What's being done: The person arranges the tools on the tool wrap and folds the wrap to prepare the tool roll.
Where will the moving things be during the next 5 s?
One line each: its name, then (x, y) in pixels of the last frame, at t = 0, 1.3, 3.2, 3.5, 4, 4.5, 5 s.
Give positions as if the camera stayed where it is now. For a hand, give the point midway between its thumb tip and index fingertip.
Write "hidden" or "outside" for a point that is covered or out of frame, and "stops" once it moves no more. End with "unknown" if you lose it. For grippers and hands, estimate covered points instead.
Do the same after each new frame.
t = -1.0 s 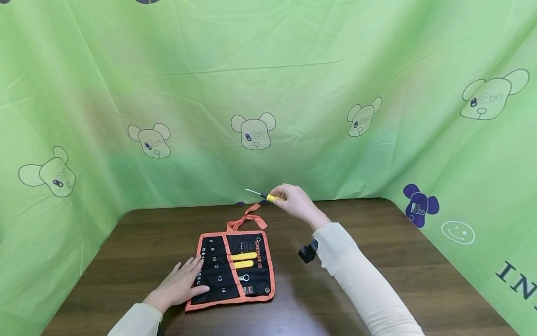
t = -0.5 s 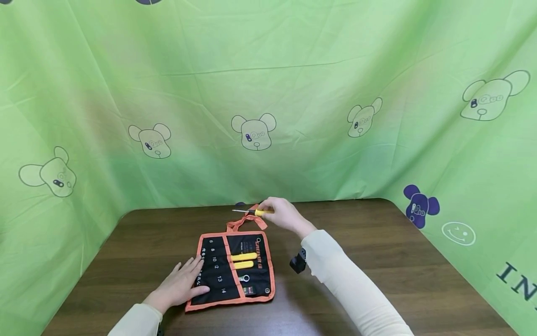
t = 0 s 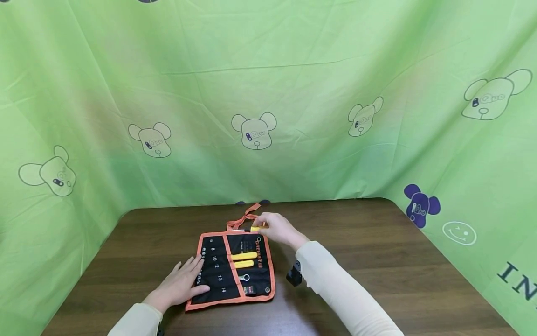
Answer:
yellow-handled screwdriver: (251, 230) (250, 245) (239, 249) (237, 249) (235, 249) (239, 248) (239, 248)
right hand: (269, 229) (268, 245) (253, 247) (251, 248) (250, 247) (263, 246) (263, 246)

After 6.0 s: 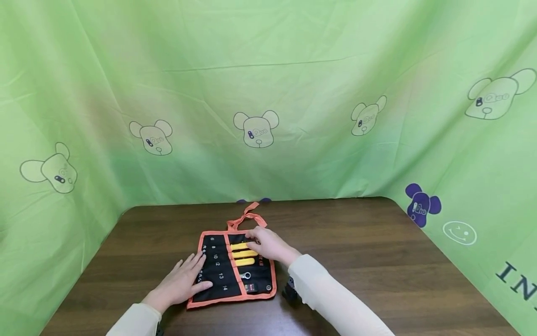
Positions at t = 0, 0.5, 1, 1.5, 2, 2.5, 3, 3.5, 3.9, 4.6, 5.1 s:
black tool wrap with orange trim: (233, 266) (233, 266) (234, 266) (233, 263) (233, 259) (233, 254) (233, 255) (233, 254) (233, 254) (234, 251) (233, 249)
left hand: (224, 270) (234, 279) (235, 288) (234, 289) (227, 284) (223, 264) (224, 253) (224, 248) (227, 267) (221, 260) (219, 238)
right hand: (260, 241) (257, 262) (259, 285) (260, 282) (260, 274) (262, 258) (267, 246) (268, 257) (271, 264) (271, 257) (273, 243)

